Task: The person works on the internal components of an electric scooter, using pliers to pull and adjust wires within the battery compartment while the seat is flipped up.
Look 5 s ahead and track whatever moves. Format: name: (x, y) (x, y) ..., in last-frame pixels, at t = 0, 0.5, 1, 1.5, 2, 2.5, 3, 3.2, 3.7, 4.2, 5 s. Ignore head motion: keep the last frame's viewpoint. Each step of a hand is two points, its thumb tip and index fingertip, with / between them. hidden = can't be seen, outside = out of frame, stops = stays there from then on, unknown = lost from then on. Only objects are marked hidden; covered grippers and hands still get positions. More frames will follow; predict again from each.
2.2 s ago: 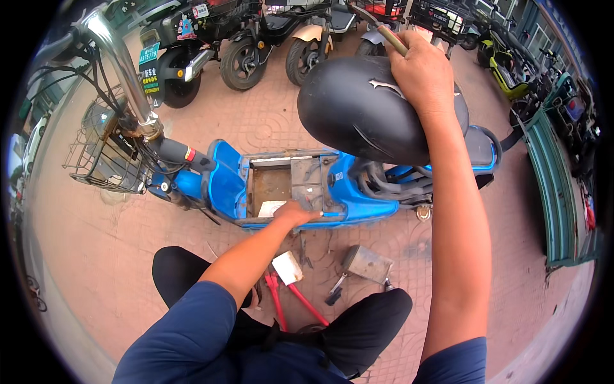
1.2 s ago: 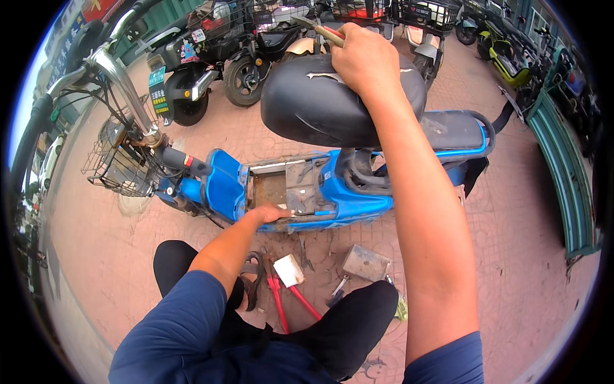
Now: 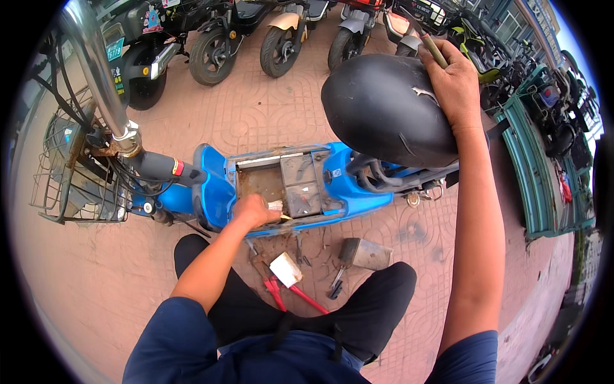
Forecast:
pliers with worn red handles: (429, 44) (431, 43) (491, 62) (310, 218) (298, 184) (287, 161) (313, 200) (316, 212) (317, 215) (312, 209) (301, 175)
small white foam pad: (276, 208) (319, 247) (314, 294) stops
left hand: (277, 216)/(262, 213) (300, 236)/(292, 218) (294, 203)/(286, 194) (289, 203)/(285, 198) (288, 204)/(287, 199) (292, 208)/(285, 195) (290, 205)/(283, 188) (291, 206)/(284, 189) (290, 200)/(283, 186) (288, 201)/(283, 186) (292, 205)/(285, 189)
right hand: (422, 50)/(426, 47) (422, 46)/(426, 42) (475, 58)/(482, 50) (308, 221)/(318, 213) (304, 189)/(307, 188) (298, 176)/(298, 163) (317, 206)/(326, 203) (324, 216)/(331, 213) (325, 226)/(326, 223) (319, 214)/(324, 215) (313, 176)/(312, 173)

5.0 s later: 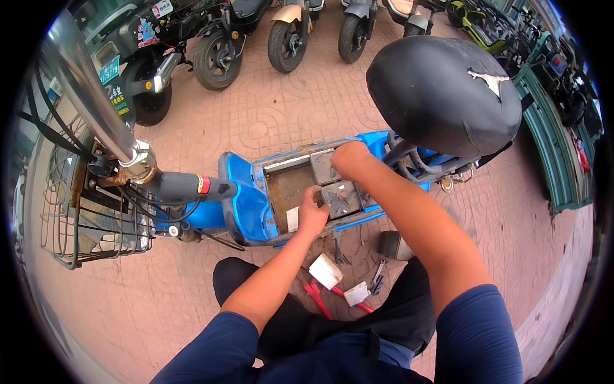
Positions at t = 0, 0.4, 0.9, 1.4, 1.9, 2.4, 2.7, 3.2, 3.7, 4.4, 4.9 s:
pliers with worn red handles: (335, 173) (339, 169) (350, 200) (359, 215) (342, 180) (333, 182) (325, 198) (359, 214) (347, 217) (347, 180) (337, 258)
left hand: (328, 205)/(319, 188) (329, 207)/(321, 189) (326, 205)/(315, 188) (329, 201)/(318, 187) (328, 202)/(317, 187) (330, 205)/(318, 189) (329, 204)/(319, 187) (315, 188)/(318, 185) (308, 186)/(313, 187) (313, 188)/(317, 189) (311, 190)/(318, 190)
right hand: (348, 172)/(346, 168) (345, 173)/(350, 168) (363, 205)/(364, 205) (365, 219)/(373, 219) (353, 183)/(355, 183) (350, 189)/(351, 183) (326, 204)/(336, 208) (365, 217)/(369, 218) (353, 223)/(359, 225) (358, 185)/(359, 186) (342, 263)/(346, 257)

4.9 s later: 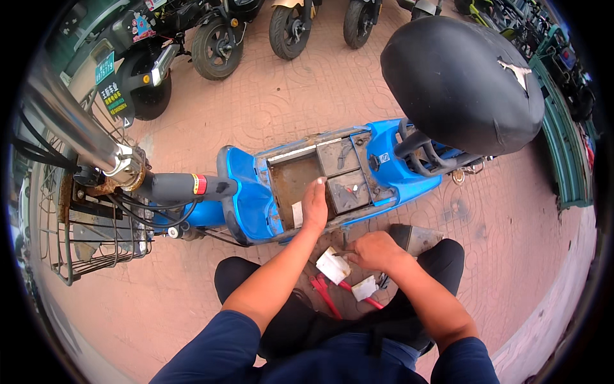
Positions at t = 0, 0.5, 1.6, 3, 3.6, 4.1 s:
pliers with worn red handles: (345, 253) (366, 206) (355, 169) (355, 210) (360, 211) (363, 209)
right hand: (351, 259)/(355, 252) (378, 212)/(381, 211) (368, 173)/(368, 174) (367, 216)/(369, 214) (366, 223)/(368, 218) (367, 220)/(370, 209)

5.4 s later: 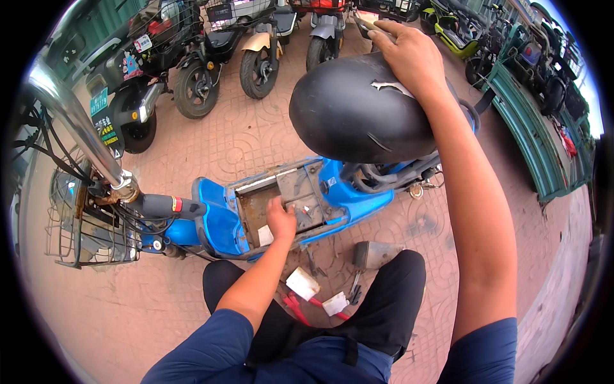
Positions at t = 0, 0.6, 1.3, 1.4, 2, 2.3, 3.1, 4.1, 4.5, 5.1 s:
pliers with worn red handles: (369, 26) (370, 27) (374, 29) (373, 30) (372, 29) (373, 31) (384, 34) (327, 242) (323, 231) (328, 231)
left hand: (294, 206)/(285, 202) (303, 227)/(296, 202) (300, 228)/(292, 202) (300, 229)/(292, 203) (298, 229)/(291, 201) (298, 228)/(293, 202) (305, 211)/(298, 201) stops
right hand: (375, 33)/(377, 23) (372, 33)/(375, 27) (373, 36)/(376, 29) (373, 35)/(376, 28) (376, 32)/(380, 27) (374, 34)/(378, 27) (386, 26)/(389, 21) (326, 253)/(319, 246) (328, 252)/(311, 233) (339, 229)/(320, 223)

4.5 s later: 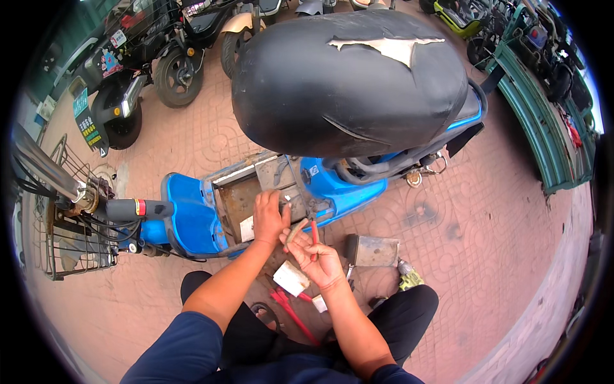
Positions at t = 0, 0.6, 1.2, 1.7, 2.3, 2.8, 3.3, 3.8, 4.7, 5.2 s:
pliers with worn red handles: (306, 227) (311, 226) (307, 227) (319, 239) (309, 229) (309, 230) (327, 224) (312, 234) (305, 231) (308, 238)
left hand: (288, 206)/(280, 193) (287, 207)/(279, 193) (286, 207)/(279, 194) (286, 206)/(280, 193) (286, 206)/(280, 193) (280, 204)/(279, 195) (283, 204)/(280, 194) (280, 204)/(280, 195) stops
right hand: (310, 251)/(293, 228) (324, 224)/(303, 217) (314, 218)/(308, 216) (313, 241)/(306, 248) (314, 245)/(295, 239) (308, 240)/(301, 234) (331, 223)/(328, 233) (313, 222)/(307, 230) (307, 245)/(292, 234) (308, 236)/(296, 240)

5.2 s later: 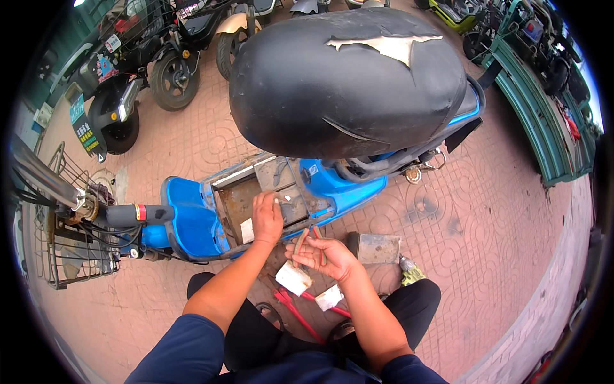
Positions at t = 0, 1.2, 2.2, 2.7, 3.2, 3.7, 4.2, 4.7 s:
pliers with worn red handles: (310, 238) (328, 225) (304, 225) (319, 280) (332, 270) (332, 268) (330, 271) (312, 256)
right hand: (309, 236)/(298, 240) (312, 231)/(308, 233) (302, 234)/(299, 242) (316, 285)/(316, 295) (312, 300)/(321, 301) (326, 279)/(340, 280) (321, 280)/(335, 280) (304, 264)/(299, 266)

